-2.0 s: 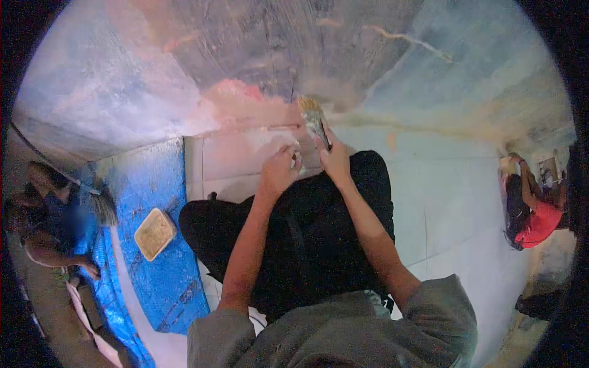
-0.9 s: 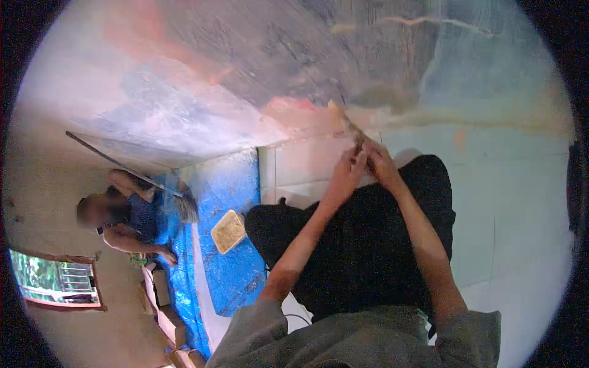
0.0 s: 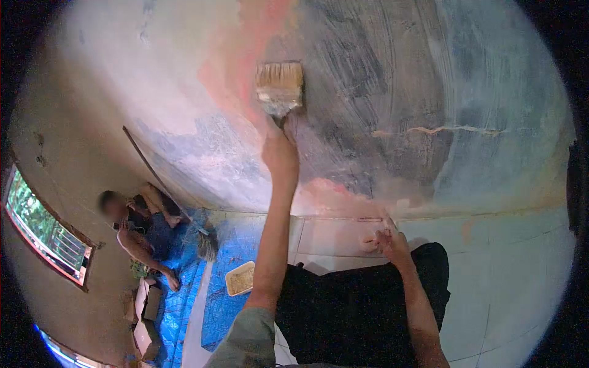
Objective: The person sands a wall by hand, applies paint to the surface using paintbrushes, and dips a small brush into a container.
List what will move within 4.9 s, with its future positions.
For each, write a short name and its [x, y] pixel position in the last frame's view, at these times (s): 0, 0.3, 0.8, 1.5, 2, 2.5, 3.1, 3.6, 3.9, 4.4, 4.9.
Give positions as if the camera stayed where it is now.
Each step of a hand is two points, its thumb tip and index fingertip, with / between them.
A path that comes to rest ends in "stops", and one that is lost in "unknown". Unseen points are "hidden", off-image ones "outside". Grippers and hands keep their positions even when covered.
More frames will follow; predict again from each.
wide paintbrush with red handle: [280, 98] [308, 178] [237, 92] [306, 163] [302, 105] [291, 108] [347, 170] [250, 107] [267, 120] [292, 202] [283, 154]
left hand: [291, 126]/[273, 123] [312, 196]/[297, 191] [241, 107]/[217, 102] [306, 197]/[296, 168] [313, 149]/[302, 114] [279, 129]/[271, 100] [348, 198]/[345, 172] [249, 129]/[241, 114] [277, 156]/[262, 138] [287, 216]/[288, 195] [295, 186]/[280, 171]

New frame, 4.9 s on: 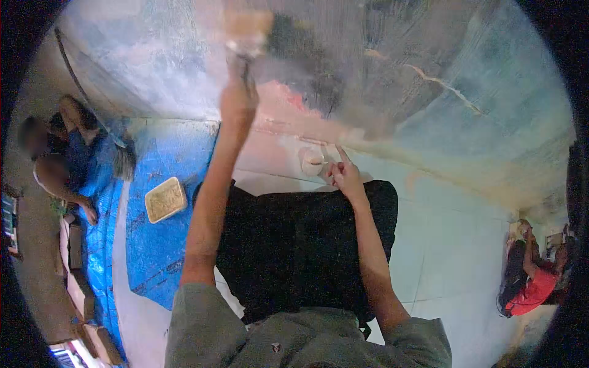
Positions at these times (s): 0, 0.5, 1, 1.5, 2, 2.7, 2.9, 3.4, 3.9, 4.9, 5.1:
wide paintbrush with red handle: [246, 42] [264, 116] [292, 112] [296, 109] [303, 132] [275, 131] [273, 131] [256, 130] stops
thin dark paintbrush: [324, 163] [323, 162] [322, 162] [322, 162] [320, 163] [323, 157] [331, 147] [326, 116] [326, 112] [330, 128] [339, 117]
left hand: [250, 83]/[235, 62] [265, 131]/[259, 117] [282, 139]/[285, 113] [288, 139]/[289, 112] [296, 152]/[305, 136] [277, 134]/[278, 136] [275, 132]/[273, 137] [257, 128]/[254, 132] stops
right hand: [333, 165]/[337, 145] [331, 167]/[329, 150] [324, 172]/[323, 158] [325, 170]/[324, 160] [320, 168]/[317, 161] [328, 155]/[327, 155] [345, 150]/[341, 150] [346, 126]/[339, 124] [343, 131]/[333, 122] [347, 138]/[338, 129] [348, 133]/[341, 124]

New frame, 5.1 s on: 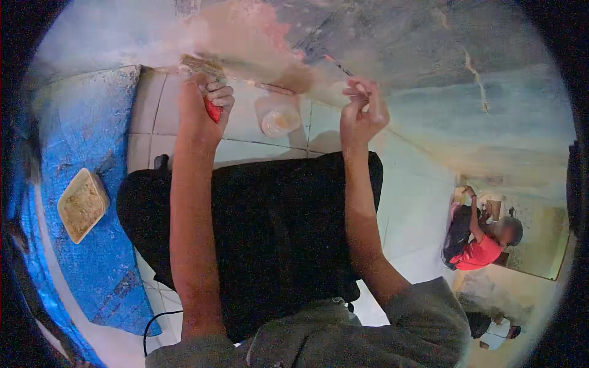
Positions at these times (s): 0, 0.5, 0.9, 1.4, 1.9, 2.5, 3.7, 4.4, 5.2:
thin dark paintbrush: [343, 70] [335, 82] [290, 109] [297, 105] [348, 80] [332, 73] [333, 82] [331, 99] [292, 84]
right hand: [351, 94]/[348, 83] [355, 90]/[349, 85] [297, 105]/[294, 103] [309, 95]/[306, 97] [363, 88]/[355, 84] [349, 99]/[341, 82] [349, 101]/[341, 81] [352, 95]/[346, 92] [312, 93]/[302, 81]

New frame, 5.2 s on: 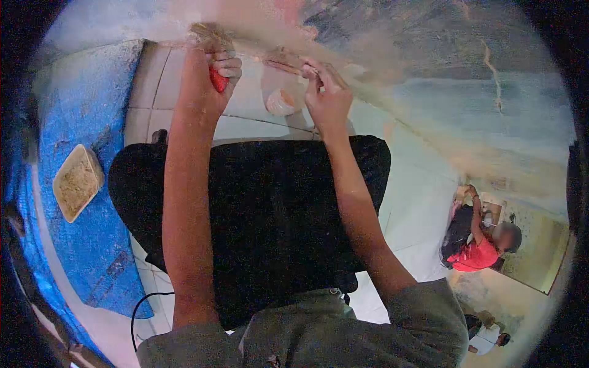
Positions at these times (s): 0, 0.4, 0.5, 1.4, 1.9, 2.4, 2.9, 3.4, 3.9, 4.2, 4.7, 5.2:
wide paintbrush with red handle: [214, 50] [214, 50] [212, 50] [210, 51] [263, 24] [253, 42] [189, 37] [219, 86] [230, 103] [236, 111] stops
thin dark paintbrush: [302, 61] [314, 39] [326, 42] [342, 44] [335, 67] [323, 74] [305, 84] [304, 87] [303, 91] [302, 93] [307, 84] [302, 85]
thin paintbrush with pale pink handle: [282, 66] [282, 66] [282, 66] [282, 66] [282, 66] [282, 66] [282, 66] [282, 66] [291, 71] [318, 64] [326, 25] [311, 24]
left hand: [218, 39]/[210, 49] [220, 39]/[213, 50] [218, 39]/[211, 50] [214, 38]/[214, 48] [261, 43]/[245, 5] [241, 71]/[241, 37] [213, 51]/[194, 48] [227, 92]/[225, 72] [220, 116]/[218, 102] [239, 100]/[227, 85] [308, 55]/[302, 44] [307, 45]/[302, 37]
right hand: [322, 71]/[312, 58] [336, 75]/[323, 56] [340, 75]/[329, 54] [347, 71]/[341, 57] [360, 68]/[348, 68] [322, 77]/[320, 83] [305, 86]/[303, 77] [292, 89]/[292, 71] [294, 87]/[297, 82] [309, 72]/[311, 66] [309, 63]/[304, 59] [307, 67]/[303, 66]

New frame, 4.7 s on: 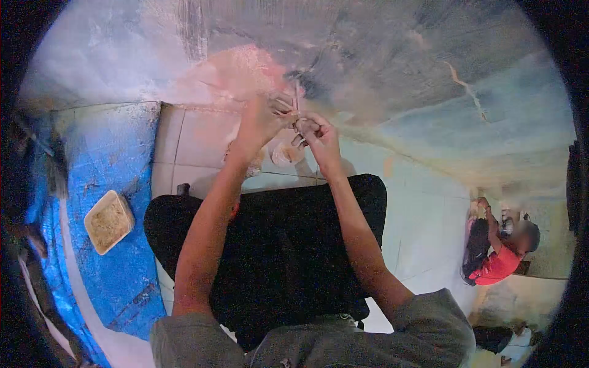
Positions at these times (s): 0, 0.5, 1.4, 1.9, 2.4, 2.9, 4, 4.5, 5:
thin dark paintbrush: [300, 140] [297, 140] [300, 144] [300, 154] [300, 150] [298, 149] [301, 137] stops
thin paintbrush with pale pink handle: [297, 99] [261, 91] [266, 100] [267, 105] [264, 105] [261, 116] [288, 136] hidden hidden
small clear plastic paint cup: [287, 153] [287, 153] [287, 153] [287, 153] [287, 153] [287, 153] [293, 148] [286, 131] [290, 131]
left hand: [298, 115]/[292, 105] [296, 106]/[291, 98] [273, 90]/[272, 89] [280, 98]/[277, 93] [281, 101]/[275, 96] [272, 104]/[267, 105] [278, 165]/[296, 137] [293, 138]/[301, 116] [290, 134]/[297, 107]
right hand: [300, 122]/[295, 118] [299, 125]/[297, 123] [306, 145]/[304, 140] [298, 153]/[298, 148] [300, 151]/[300, 146] [296, 150]/[297, 145] [304, 138]/[304, 134] [300, 137]/[303, 131] [302, 136]/[307, 136]

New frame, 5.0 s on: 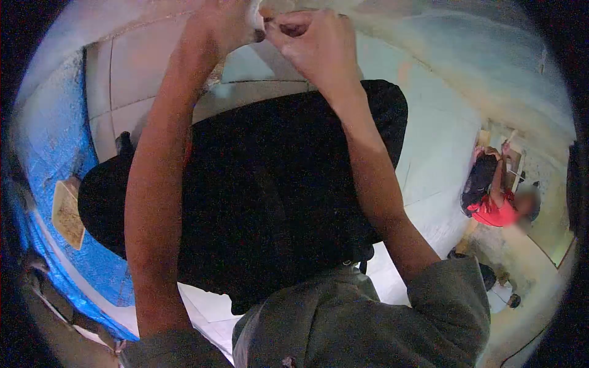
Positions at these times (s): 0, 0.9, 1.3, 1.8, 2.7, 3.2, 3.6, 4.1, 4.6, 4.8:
thin dark paintbrush: [283, 25] [294, 22] [286, 26] outside [270, 3] stops
thin paintbrush with pale pink handle: hidden [283, 50] [276, 42] [245, 5] hidden outside outside outside outside outside
small clear plastic paint cup: [259, 18] [264, 27] [264, 31] [255, 14] [243, 25] stops
left hand: [261, 24]/outside [249, 44]/[271, 3] [248, 47]/[282, 7] [261, 36]/outside unknown
right hand: [279, 23]/[288, 24] [287, 29]/[305, 37] [284, 27]/[293, 20] outside outside/[290, 0] outside/[286, 1] unknown

